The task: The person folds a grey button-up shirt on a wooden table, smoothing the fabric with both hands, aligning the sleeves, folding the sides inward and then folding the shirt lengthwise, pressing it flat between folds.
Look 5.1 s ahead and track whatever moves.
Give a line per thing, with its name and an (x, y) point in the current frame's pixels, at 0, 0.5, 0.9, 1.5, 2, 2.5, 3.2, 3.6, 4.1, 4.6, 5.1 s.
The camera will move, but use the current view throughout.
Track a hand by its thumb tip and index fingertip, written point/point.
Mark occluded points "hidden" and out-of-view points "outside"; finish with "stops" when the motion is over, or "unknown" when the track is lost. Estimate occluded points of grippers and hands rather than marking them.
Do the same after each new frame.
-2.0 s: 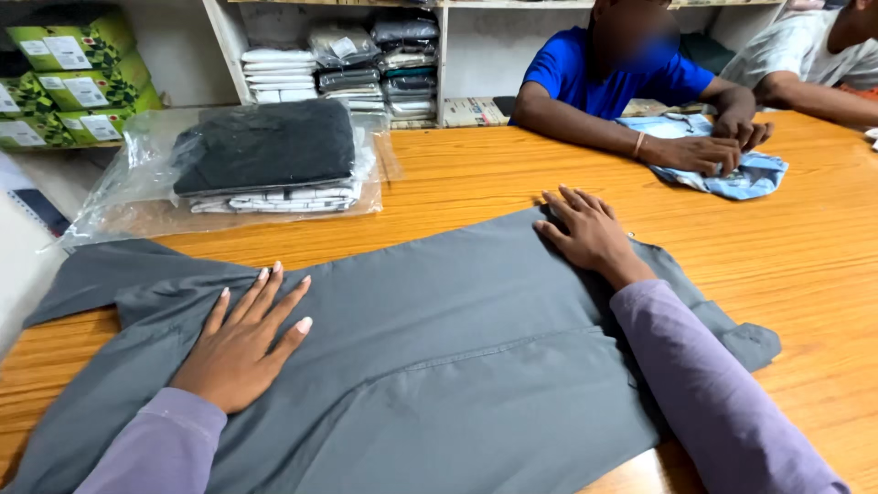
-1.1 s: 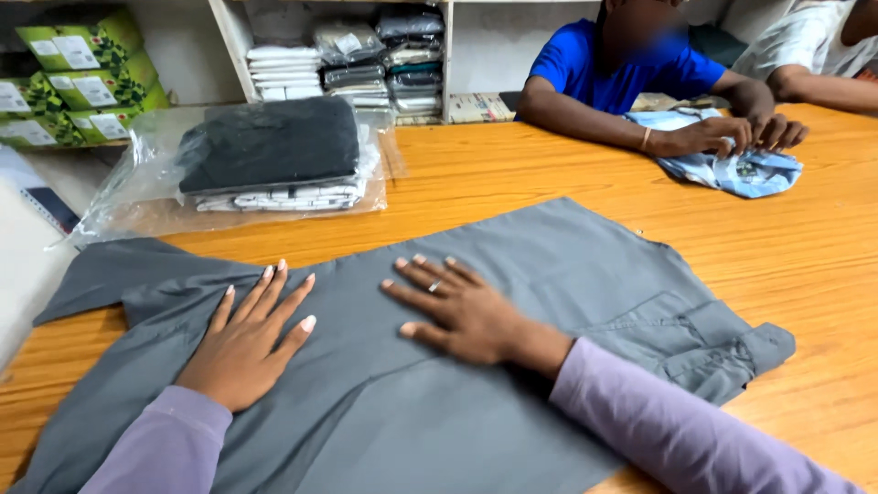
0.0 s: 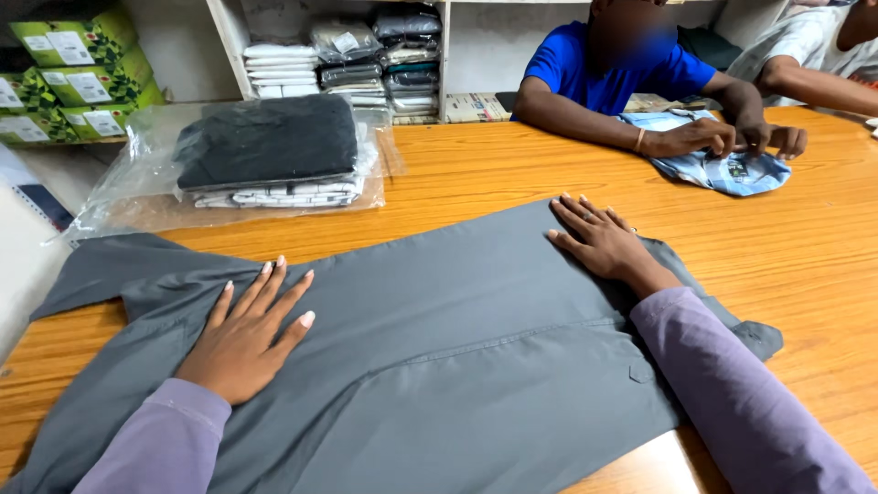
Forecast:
left hand: (308, 322)/(309, 271) (308, 321)/(310, 269) (360, 339)/(373, 287) (297, 334)/(306, 281) (273, 332)/(273, 280) (279, 332)/(276, 281) (271, 331)/(269, 279) stops
right hand: (555, 237)/(555, 203) (554, 237)/(558, 204) (554, 237)/(558, 203) (556, 237)/(559, 203) (560, 238)/(563, 203) (344, 326)/(336, 272) (377, 307)/(372, 254) (508, 258)/(506, 219) (570, 234)/(571, 202) stops

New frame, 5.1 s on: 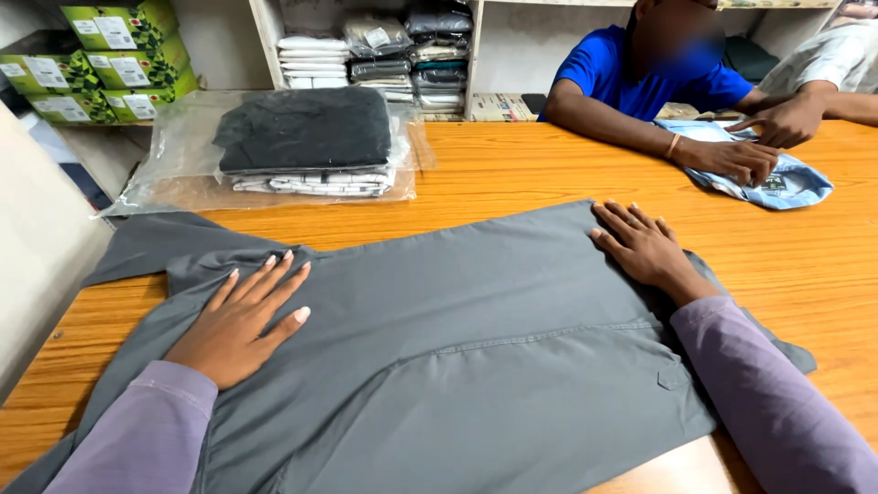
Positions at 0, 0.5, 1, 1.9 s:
left hand: (303, 317)/(308, 264) (306, 315)/(314, 265) (333, 326)/(350, 276) (328, 330)/(345, 281)
right hand: (595, 237)/(599, 205) (597, 235)/(609, 197) (494, 306)/(476, 262) (589, 254)/(587, 207)

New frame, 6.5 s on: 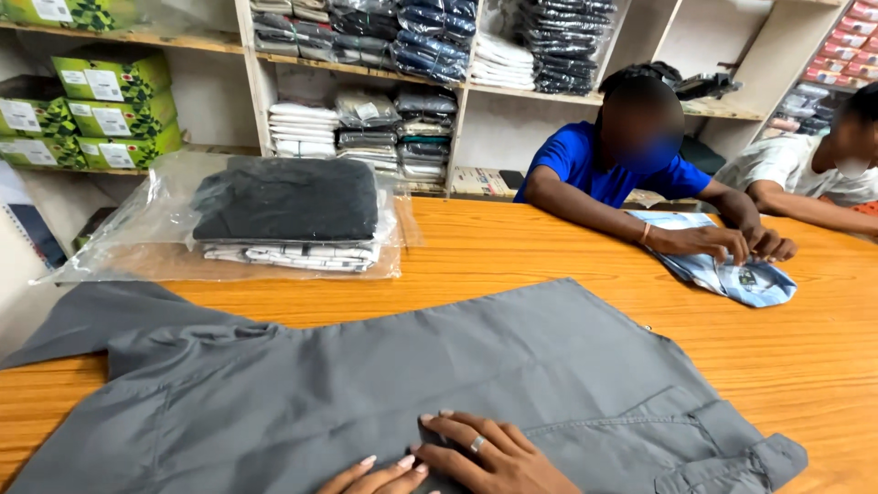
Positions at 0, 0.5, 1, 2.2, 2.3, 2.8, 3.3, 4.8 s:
right hand: (458, 486)/(425, 446) (546, 389)/(530, 336) (577, 362)/(568, 317) (582, 361)/(582, 315) (584, 361)/(589, 314) (583, 359)/(592, 315) (575, 368)/(561, 324) (501, 360)/(481, 318)

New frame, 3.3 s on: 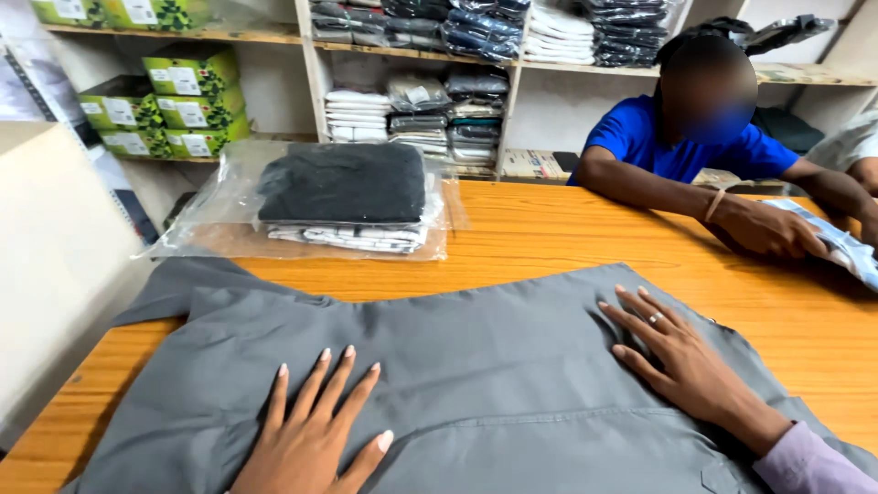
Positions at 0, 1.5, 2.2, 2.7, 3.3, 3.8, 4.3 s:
grey button-up shirt: (453, 392) (453, 392) (459, 408) (447, 422) (458, 412) (469, 422) (469, 422)
left hand: (384, 442)/(373, 365) (367, 463)/(362, 399) (146, 281)/(119, 299) (67, 174)/(83, 188) (336, 247)/(333, 214) (388, 257)/(390, 220) (442, 386)/(460, 334)
right hand: (620, 352)/(606, 306) (540, 341)/(521, 298) (544, 338)/(529, 299) (543, 341)/(526, 301) (548, 336)/(532, 298) stops

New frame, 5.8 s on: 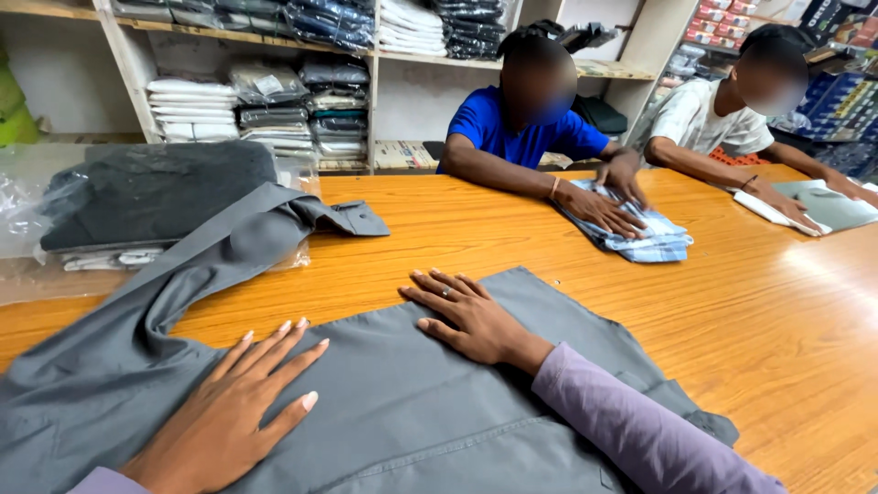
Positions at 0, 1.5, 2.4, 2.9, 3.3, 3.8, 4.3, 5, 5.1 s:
right hand: (422, 325)/(404, 286) (421, 324)/(403, 286) (495, 288)/(483, 256) stops

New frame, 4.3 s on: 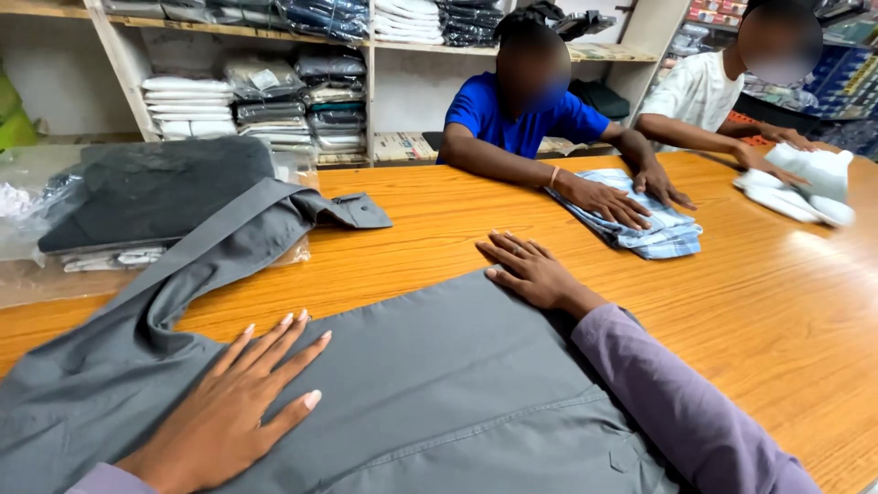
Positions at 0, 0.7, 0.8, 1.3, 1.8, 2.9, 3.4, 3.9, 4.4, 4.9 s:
grey button-up shirt: (350, 412) (350, 412) (350, 412) (350, 412) (350, 412) (338, 427) (342, 429) (353, 428) (401, 413) (408, 400)
left hand: (313, 401)/(329, 329) (313, 400)/(328, 329) (313, 401)/(327, 330) (314, 402)/(328, 332) (280, 367)/(281, 319) (211, 349)/(201, 335) (222, 356)/(207, 340) (232, 404)/(216, 365) (242, 418)/(207, 394) (239, 406)/(213, 384)
right hand: (491, 274)/(481, 242) (491, 274)/(480, 243) (491, 275)/(480, 243) (491, 275)/(481, 243) (491, 275)/(481, 243) (508, 268)/(514, 259) (547, 270)/(542, 263) (552, 272)/(546, 261) (554, 282)/(549, 275) (538, 295)/(525, 281)

